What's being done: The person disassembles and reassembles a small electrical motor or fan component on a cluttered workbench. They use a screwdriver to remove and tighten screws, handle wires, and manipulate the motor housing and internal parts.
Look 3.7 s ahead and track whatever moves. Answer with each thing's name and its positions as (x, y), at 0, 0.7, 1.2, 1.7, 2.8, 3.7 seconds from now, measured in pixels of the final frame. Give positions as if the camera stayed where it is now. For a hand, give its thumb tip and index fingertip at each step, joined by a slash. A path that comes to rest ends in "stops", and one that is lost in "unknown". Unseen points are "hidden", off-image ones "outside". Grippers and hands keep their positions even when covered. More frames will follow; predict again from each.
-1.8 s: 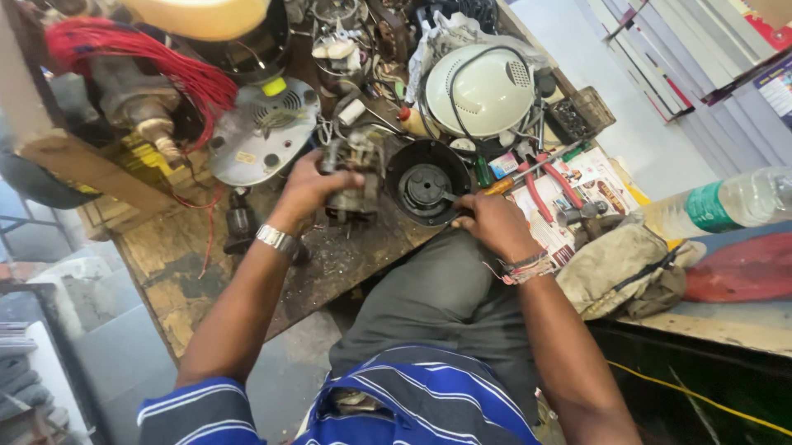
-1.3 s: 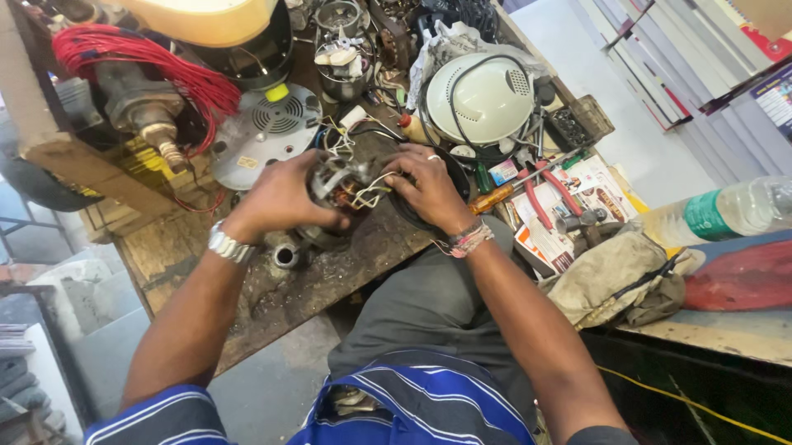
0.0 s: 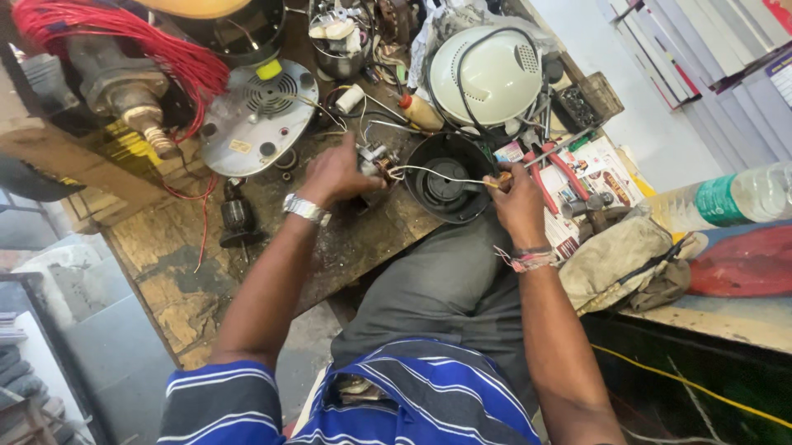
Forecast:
small metal electric motor with wires: (371, 167) (354, 181) stops
test probe with yellow-taped lead: (643, 269) (643, 269) (643, 269) (643, 269) (643, 269) (597, 304)
left hand: (381, 188)/(351, 140) (256, 112)/(251, 101) (262, 134)/(251, 125) (470, 341)/(467, 331) (455, 327)/(463, 321) (575, 293)/(569, 268)
right hand: (486, 178)/(502, 164) (493, 172)/(500, 166) (545, 269)/(554, 267) (581, 421)/(583, 421) (558, 421)/(560, 421) (534, 315)/(550, 317)

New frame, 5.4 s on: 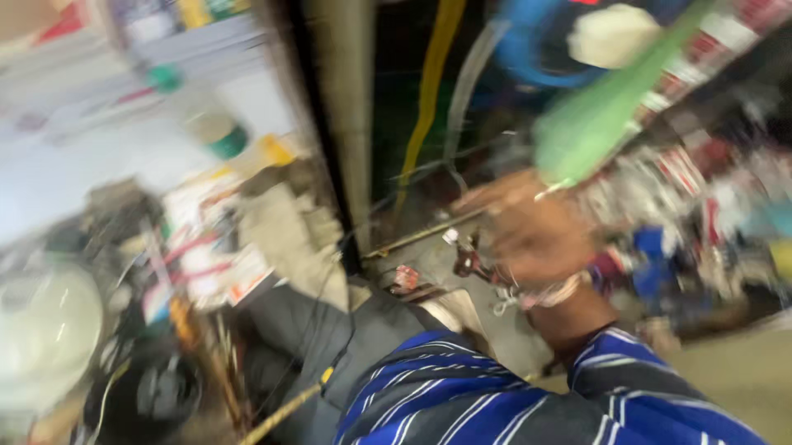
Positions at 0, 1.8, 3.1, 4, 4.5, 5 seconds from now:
test probe with yellow-taped lead: (282, 414) outside outside outside outside outside
test probe with thin black lead: hidden outside (227, 235) (242, 293) (225, 300) (226, 299)
left hand: (136, 422)/(138, 409) outside outside outside outside outside
right hand: (505, 251)/(502, 219) (329, 257)/(321, 234) (243, 246)/(237, 240) (244, 289)/(241, 284) (230, 288)/(227, 282) (233, 287)/(229, 281)

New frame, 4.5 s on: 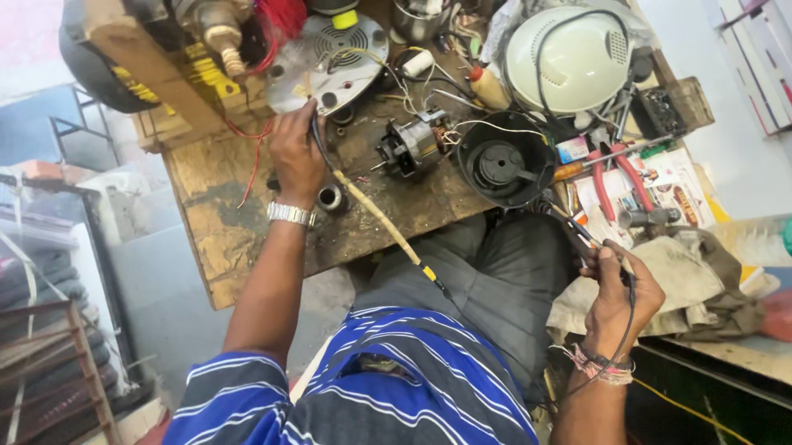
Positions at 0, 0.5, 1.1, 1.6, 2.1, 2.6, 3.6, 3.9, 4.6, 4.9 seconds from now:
test probe with yellow-taped lead: (322, 146) (328, 139) (327, 139) (328, 140) (363, 189) (318, 164) (329, 149) (330, 141) stops
test probe with thin black lead: (588, 239) (588, 239) (586, 238) (588, 238) (631, 259) (583, 247) stops
left hand: (321, 119)/(313, 100) (327, 115)/(321, 95) (328, 114)/(322, 95) (330, 116)/(325, 98) (363, 148)/(370, 128) (322, 140)/(320, 122) (327, 126)/(324, 107) (329, 120)/(325, 100) stops
right hand: (606, 248)/(606, 241) (606, 251)/(607, 243) (606, 250)/(604, 243) (608, 250)/(608, 243) (633, 259)/(636, 254) (592, 260)/(593, 253) (604, 252)/(606, 244) (605, 251)/(607, 245) stops

